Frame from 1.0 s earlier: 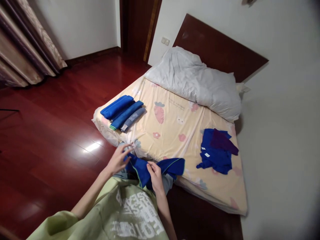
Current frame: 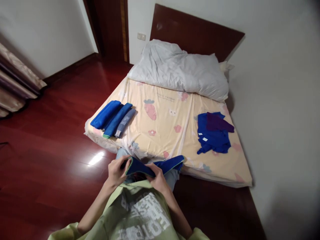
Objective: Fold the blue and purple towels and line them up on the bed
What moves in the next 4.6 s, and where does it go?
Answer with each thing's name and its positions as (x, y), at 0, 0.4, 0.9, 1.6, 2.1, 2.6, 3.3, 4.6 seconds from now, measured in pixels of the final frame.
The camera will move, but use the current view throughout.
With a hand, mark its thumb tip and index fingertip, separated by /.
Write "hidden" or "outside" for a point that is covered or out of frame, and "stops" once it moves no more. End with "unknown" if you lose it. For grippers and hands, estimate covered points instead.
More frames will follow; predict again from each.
blue towel with green trim: (149, 169) (139, 163) (144, 161) (146, 163) (152, 169) (167, 152) (183, 112) (163, 138)
left hand: (129, 158)/(131, 159) (110, 152)/(110, 148) (111, 147)/(107, 145) (97, 143)/(94, 139) (96, 139)/(90, 140) (122, 113)/(122, 112) (130, 101)/(130, 100) (142, 115)/(144, 115)
right hand: (146, 175)/(144, 167) (165, 171)/(162, 164) (188, 166)/(185, 163) (198, 177)/(203, 179) (218, 188)/(229, 191) (234, 146)/(235, 150) (239, 140)/(237, 137) (196, 132)/(194, 130)

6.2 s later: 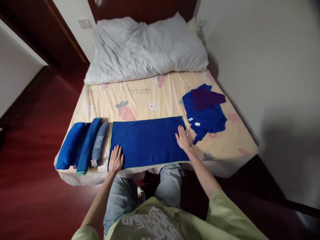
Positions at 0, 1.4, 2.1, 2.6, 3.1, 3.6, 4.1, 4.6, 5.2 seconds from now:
blue towel with green trim: (149, 142) (147, 145) (148, 144) (150, 142) (150, 141) (150, 142) (150, 141) (152, 144) (161, 142)
left hand: (123, 153)/(121, 144) (119, 190)/(121, 185) (119, 191)/(122, 186) (139, 148)/(141, 149) (150, 121)/(148, 120) (150, 121)/(147, 121) (149, 117)/(148, 121) (148, 111)/(147, 116) (119, 96)/(119, 103)
right hand: (177, 133)/(179, 126) (153, 169)/(153, 170) (153, 162)/(151, 160) (153, 162)/(150, 161) (152, 162)/(150, 161) (153, 162)/(150, 161) (153, 163)/(151, 162) (160, 170)/(156, 168) (222, 155)/(216, 153)

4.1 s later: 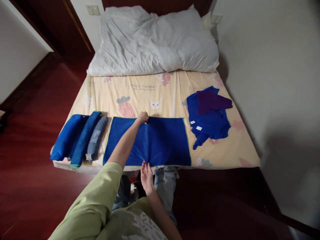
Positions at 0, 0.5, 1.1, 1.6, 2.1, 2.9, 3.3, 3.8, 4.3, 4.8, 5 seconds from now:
blue towel with green trim: (148, 141) (149, 145) (156, 148) (136, 158) (132, 166) (139, 179) (133, 116) (144, 141) (145, 142) stops
left hand: (150, 116)/(148, 120) (149, 110)/(147, 115) (115, 93)/(116, 100) (15, 82)/(33, 98) outside/(19, 103) (77, 140)/(76, 142) (61, 94)/(72, 97) (124, 156)/(121, 158) (120, 163)/(119, 162) (118, 162)/(118, 161) (119, 166)/(118, 165)
right hand: (148, 164)/(147, 163) (154, 173)/(150, 170) (222, 171)/(215, 167) (264, 154)/(258, 161) (298, 159)/(283, 167) (210, 151)/(225, 158) (202, 101)/(202, 110) (165, 159)/(170, 164) (171, 159)/(174, 163) (173, 159)/(175, 161) (173, 161)/(175, 164)

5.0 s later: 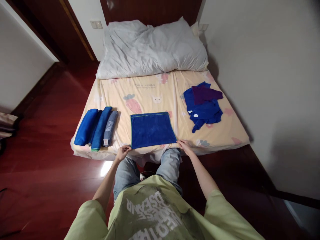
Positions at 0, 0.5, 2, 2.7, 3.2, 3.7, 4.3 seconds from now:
blue towel with green trim: (152, 130) (152, 129) (152, 130) (152, 130) (151, 122) stops
left hand: (131, 148)/(130, 149) (130, 121)/(133, 121) (131, 117)/(133, 116) (133, 116)/(133, 117) (131, 106)/(132, 105) (149, 122)/(149, 117) (132, 139)/(136, 135)
right hand: (176, 141)/(178, 144) (172, 117)/(168, 116) (167, 112)/(165, 113) (164, 115)/(166, 113) (167, 106)/(166, 106) (152, 120)/(151, 115) (172, 138)/(167, 134)

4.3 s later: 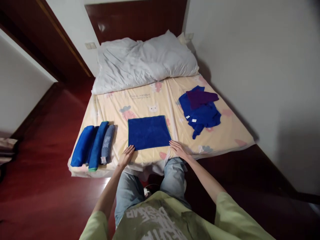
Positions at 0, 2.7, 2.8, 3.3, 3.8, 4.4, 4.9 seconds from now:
blue towel with green trim: (149, 132) (147, 143) (147, 143) (147, 143) (147, 142) (147, 143) (147, 147)
left hand: (132, 153)/(135, 148) (126, 156)/(127, 157) (126, 156)/(126, 157) (126, 155)/(127, 155) (126, 156)/(127, 154) (130, 162)/(133, 155) (125, 166)/(131, 159)
right hand: (172, 148)/(167, 144) (170, 147)/(171, 150) (170, 146)/(172, 150) (171, 147)/(171, 149) (172, 147)/(171, 146) (171, 154)/(167, 149) (174, 156)/(167, 153)

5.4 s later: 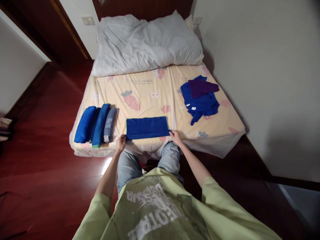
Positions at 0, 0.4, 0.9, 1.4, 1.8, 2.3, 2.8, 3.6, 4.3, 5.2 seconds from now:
right hand: (170, 132)/(169, 135) (169, 130)/(169, 132) (169, 130)/(168, 131) (169, 130)/(169, 130) (168, 134)/(163, 132) (169, 135)/(164, 132) (169, 135)/(166, 133) (167, 129)/(167, 132) (167, 129)/(168, 131) (168, 135)/(162, 132)

